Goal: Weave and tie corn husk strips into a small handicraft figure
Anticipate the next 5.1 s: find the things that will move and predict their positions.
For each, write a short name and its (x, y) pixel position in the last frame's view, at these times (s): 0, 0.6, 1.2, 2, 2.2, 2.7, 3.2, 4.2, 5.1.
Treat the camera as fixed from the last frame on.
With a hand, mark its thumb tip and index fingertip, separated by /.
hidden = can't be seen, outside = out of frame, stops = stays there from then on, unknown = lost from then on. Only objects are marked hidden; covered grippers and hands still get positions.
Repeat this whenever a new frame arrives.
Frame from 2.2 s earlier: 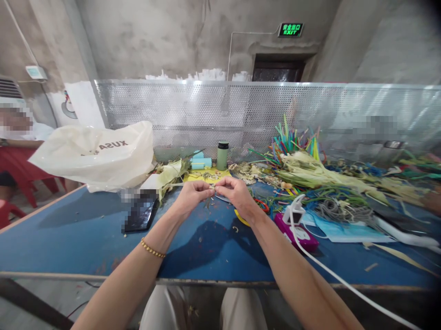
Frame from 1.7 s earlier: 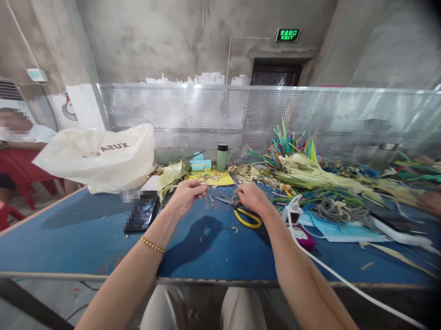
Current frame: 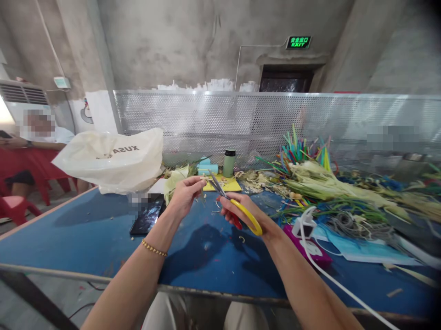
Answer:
scissors with yellow and red handles: (234, 207) (235, 207) (232, 204) (234, 205) (233, 205) (235, 205) (234, 205) (234, 206) (239, 195)
right hand: (218, 199)/(219, 204) (219, 197)/(217, 205) (216, 199)/(216, 197) (217, 197)/(217, 204) (217, 197)/(217, 202) (217, 198)/(218, 206) (216, 198)/(219, 207) (216, 199)/(218, 206) (226, 191)/(227, 185)

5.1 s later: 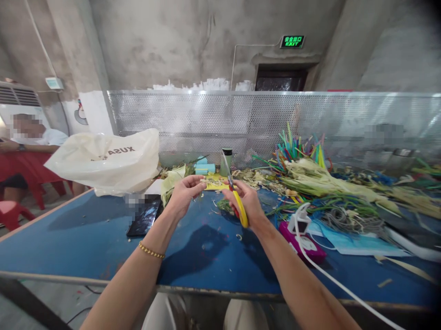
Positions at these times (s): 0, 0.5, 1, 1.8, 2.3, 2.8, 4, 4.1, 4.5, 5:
scissors with yellow and red handles: (234, 193) (233, 195) (232, 196) (236, 196) (233, 210) (232, 208) (261, 216) stops
small woven corn husk figure: (205, 183) (219, 194) (220, 199) (214, 197) (209, 194) (208, 193) (215, 191) (216, 192) (222, 195) (222, 199)
left hand: (209, 185)/(206, 182) (220, 195)/(218, 195) (224, 205)/(222, 205) (219, 200)/(215, 200) (211, 194)/(208, 193) (210, 194)/(208, 192) (213, 189)/(210, 190) (217, 191)/(213, 192) (222, 202)/(221, 210) (224, 201)/(224, 204)
right hand: (222, 189)/(224, 184) (220, 194)/(222, 183) (221, 197)/(221, 182) (223, 195)/(223, 185) (218, 210)/(221, 205) (217, 208)/(220, 210) (223, 187)/(220, 194) (219, 189)/(218, 197) (226, 190)/(226, 195) (225, 192)/(227, 197)

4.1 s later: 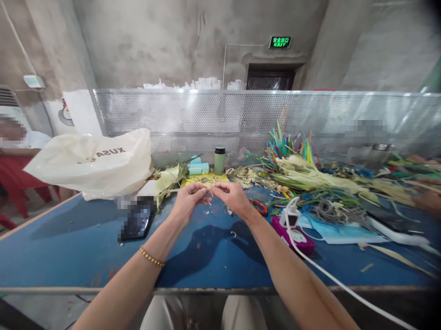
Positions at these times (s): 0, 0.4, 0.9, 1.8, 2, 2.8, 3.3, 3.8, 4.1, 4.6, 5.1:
small woven corn husk figure: (209, 190) (216, 193) (216, 197) (210, 195) (210, 192) (210, 196) stops
left hand: (211, 189)/(207, 190) (216, 200)/(215, 208) (218, 199)/(218, 202) (212, 192)/(208, 195) (214, 194)/(211, 195) (212, 196)/(207, 198) (215, 197)/(208, 202) (215, 197)/(208, 201) (214, 197)/(205, 203) (213, 198)/(208, 200) (213, 198)/(209, 199)
right hand: (212, 187)/(212, 195) (220, 188)/(220, 193) (219, 190)/(221, 195) (212, 194)/(214, 202) (210, 196)/(214, 203) (214, 199)/(213, 202) stops

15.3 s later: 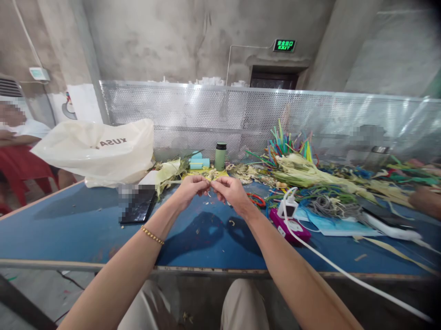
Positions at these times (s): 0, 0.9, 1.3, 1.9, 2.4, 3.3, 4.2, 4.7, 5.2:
left hand: (210, 185)/(208, 189) (212, 189)/(211, 191) (211, 188)/(211, 191) (208, 191)/(209, 194) (212, 183)/(209, 186) (215, 186)/(213, 190) (208, 177)/(209, 179) (211, 182)/(209, 188) (211, 187)/(211, 183)

